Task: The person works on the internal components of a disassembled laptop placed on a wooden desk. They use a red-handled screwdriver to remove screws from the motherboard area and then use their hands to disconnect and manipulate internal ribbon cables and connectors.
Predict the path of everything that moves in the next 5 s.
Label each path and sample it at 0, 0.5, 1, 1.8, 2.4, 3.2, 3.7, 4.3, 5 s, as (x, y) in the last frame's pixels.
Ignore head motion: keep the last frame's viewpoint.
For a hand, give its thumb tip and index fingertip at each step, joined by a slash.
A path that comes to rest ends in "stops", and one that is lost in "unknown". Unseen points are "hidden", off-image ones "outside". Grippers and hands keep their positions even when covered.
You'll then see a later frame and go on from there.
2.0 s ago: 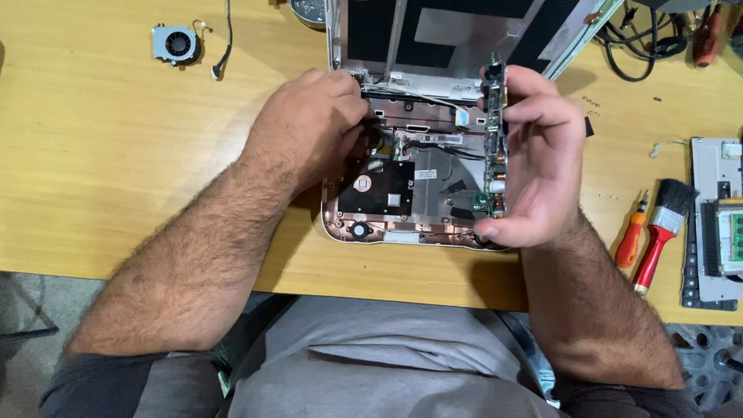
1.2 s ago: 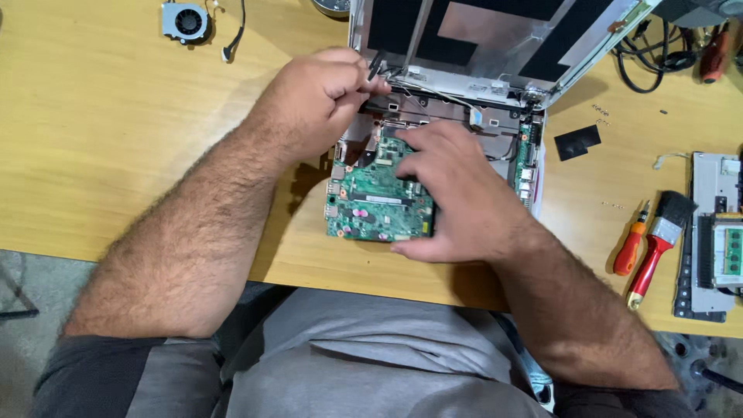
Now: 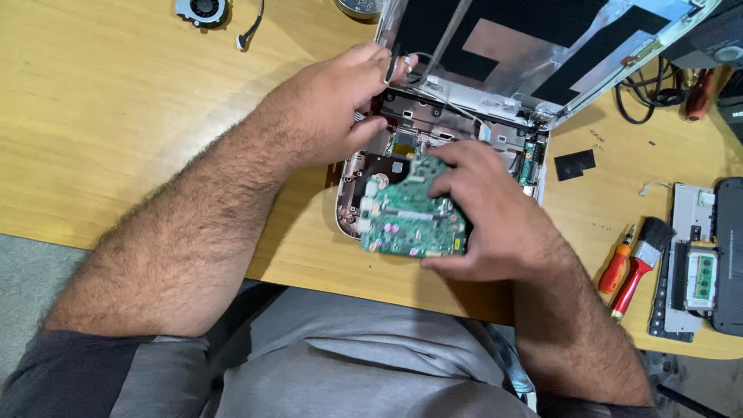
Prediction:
green motherboard: (416, 209) (417, 194) (402, 184) (399, 180) (397, 186) (398, 185) (398, 184) (395, 186) (402, 185)
left hand: (381, 129)/(416, 65) (381, 127)/(407, 71) (379, 126)/(409, 64) (382, 127)/(409, 77) (373, 138)/(414, 64) (369, 143)/(414, 65) (368, 143)/(411, 69) (369, 144)/(409, 65) (366, 165)/(411, 65)
right hand: (421, 267)/(424, 194) (426, 249)/(435, 180) (409, 235)/(419, 173) (403, 229)/(410, 173) (402, 238)/(407, 176) (421, 236)/(430, 184) (406, 239)/(395, 185) (409, 237)/(383, 178) (397, 230)/(390, 189)

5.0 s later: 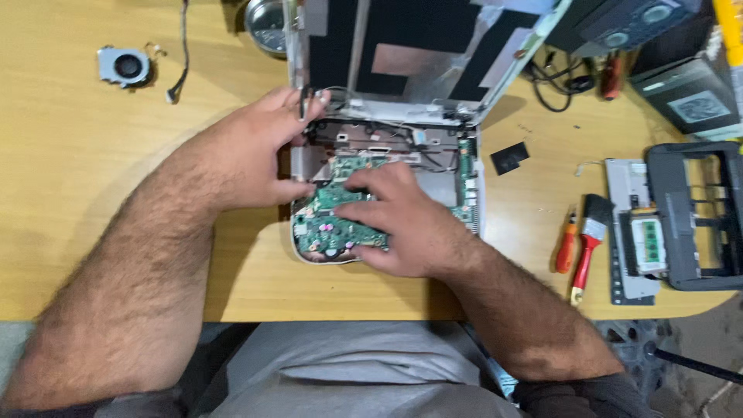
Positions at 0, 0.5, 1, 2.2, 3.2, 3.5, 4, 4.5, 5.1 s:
left hand: (310, 194)/(334, 96) (292, 186)/(330, 94) (294, 188)/(329, 94) (302, 188)/(330, 97) (305, 195)/(334, 103) (304, 190)/(332, 103) (297, 196)/(330, 106) (298, 198)/(330, 103) (297, 204)/(327, 107)
right hand: (352, 251)/(336, 213) (350, 248)/(340, 220) (353, 242)/(346, 218) (351, 250)/(345, 220) (378, 255)/(351, 208) (372, 250)/(373, 223) (381, 244)/(388, 221) (385, 241)/(398, 223) (384, 246)/(396, 222)

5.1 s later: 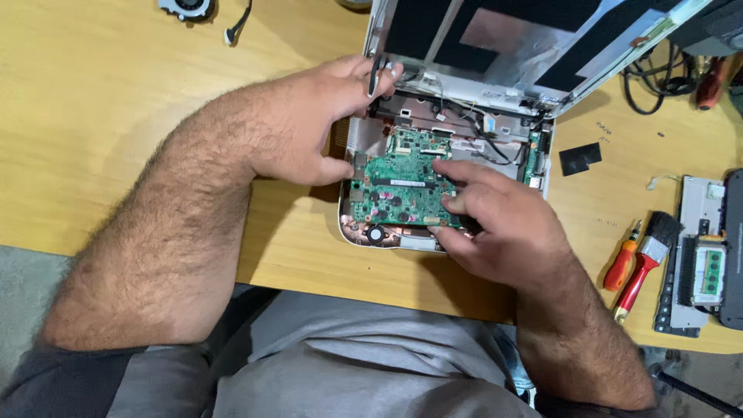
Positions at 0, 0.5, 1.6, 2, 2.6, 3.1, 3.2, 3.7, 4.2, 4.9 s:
green motherboard: (406, 179) (404, 176) (401, 180) (394, 189) (398, 201) stops
black laptop cable bundle with thin wires: (375, 75) (377, 78) (404, 154) (404, 162) (404, 174) (403, 173) (405, 172) (408, 172) (409, 175) (407, 182)
left hand: (351, 175)/(402, 71) (352, 174)/(409, 73) (352, 167)/(382, 151) (355, 170)/(361, 152) (367, 156)/(369, 147) (366, 151)/(370, 137) (365, 147)/(369, 136) (366, 145)/(369, 135) (370, 149)/(368, 138) (251, 10)/(251, 9)
right hand: (433, 233)/(452, 210) (418, 235)/(433, 196) (421, 226)/(415, 197) (416, 240)/(406, 211) (483, 173)/(493, 171) (470, 171)/(472, 165) (463, 179)/(467, 171) (458, 187)/(458, 184) (454, 193)/(457, 190) (520, 207)/(518, 204)

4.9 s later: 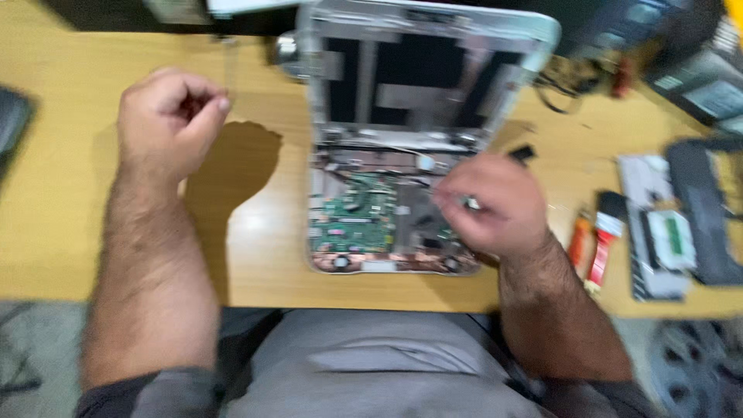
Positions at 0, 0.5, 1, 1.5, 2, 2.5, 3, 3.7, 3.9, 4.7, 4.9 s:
red and orange screwdriver: (578, 239) (578, 239) (582, 236) (640, 210) (632, 211) (607, 209) (573, 183) (464, 163) (457, 167) (449, 168) (448, 167)
left hand: (221, 99)/(221, 98) (310, 144)/(310, 144) (387, 179)/(388, 174) (377, 180)/(380, 179) (378, 183)/(379, 181) (375, 183)/(378, 180) (396, 200)/(402, 186) (385, 180)/(391, 145) (387, 180)/(394, 159) (382, 172)/(386, 165) (385, 174)/(389, 167)
right hand: (435, 197)/(436, 195) (628, 246)/(643, 236) (570, 245)/(583, 231) (597, 219)/(625, 204) (628, 205)/(631, 198) (600, 205)/(604, 201) (568, 182)/(569, 172) (481, 165)/(483, 155) (471, 171)/(471, 160) (457, 173)/(459, 160) (456, 171)/(460, 159)

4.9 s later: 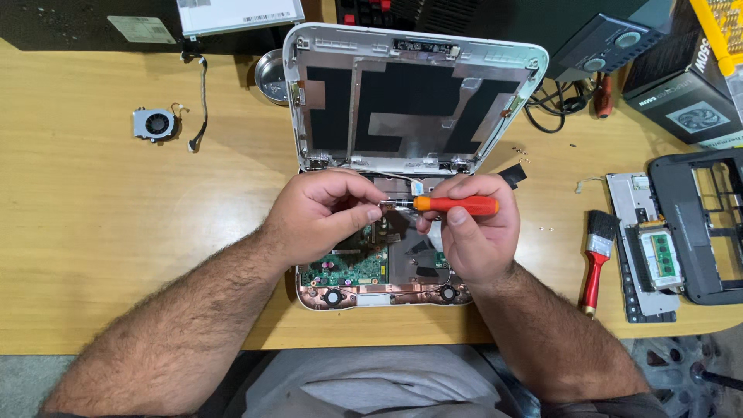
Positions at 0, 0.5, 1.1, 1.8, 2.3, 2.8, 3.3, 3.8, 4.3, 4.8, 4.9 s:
red and orange screwdriver: (447, 204) (445, 209) (445, 213) (446, 215) (446, 216) (442, 227) (440, 228) (438, 231) (435, 239) (408, 265) (405, 268)
left hand: (381, 211)/(384, 203) (378, 212)/(378, 209) (384, 216)/(378, 206) (383, 219)/(380, 210) (382, 217)/(380, 214) (377, 221)/(380, 221) (381, 222)/(382, 224) (383, 229)/(386, 229) (339, 203)/(342, 193) (341, 244)/(342, 231) (343, 251)/(344, 238)
right hand: (456, 210)/(459, 195) (454, 212)/(457, 199) (453, 219)/(457, 205) (452, 223)/(456, 208) (452, 224)/(454, 211) (442, 231)/(448, 222) (440, 232)/(442, 223) (432, 237)/(438, 223) (427, 248)/(439, 219) (392, 279)/(401, 251) (393, 280)/(397, 255)

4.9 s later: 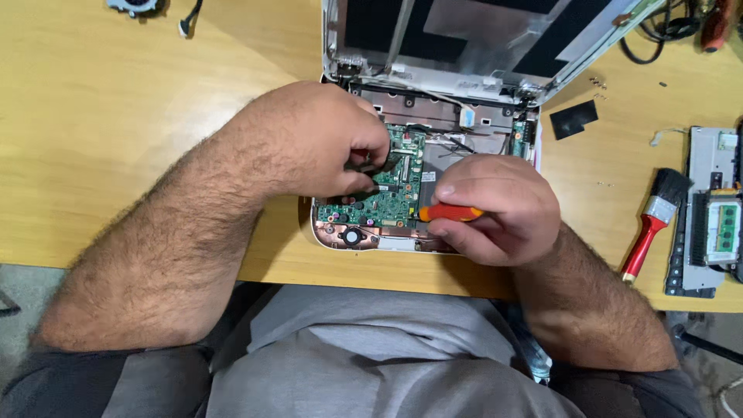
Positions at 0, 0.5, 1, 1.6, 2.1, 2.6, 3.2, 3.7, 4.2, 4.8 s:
red and orange screwdriver: (448, 212) (430, 222) (424, 226) (411, 224) (419, 229) (422, 225) (429, 231) (417, 240) (423, 237) (410, 239)
right hand: (430, 225)/(440, 196) (412, 238)/(416, 210) (407, 238)/(408, 212) (400, 240)/(412, 220) (400, 260)/(422, 222) (432, 248)/(426, 230) (412, 242)/(426, 236) (403, 259)/(408, 253) (407, 255)/(413, 246) (402, 249)/(415, 245)

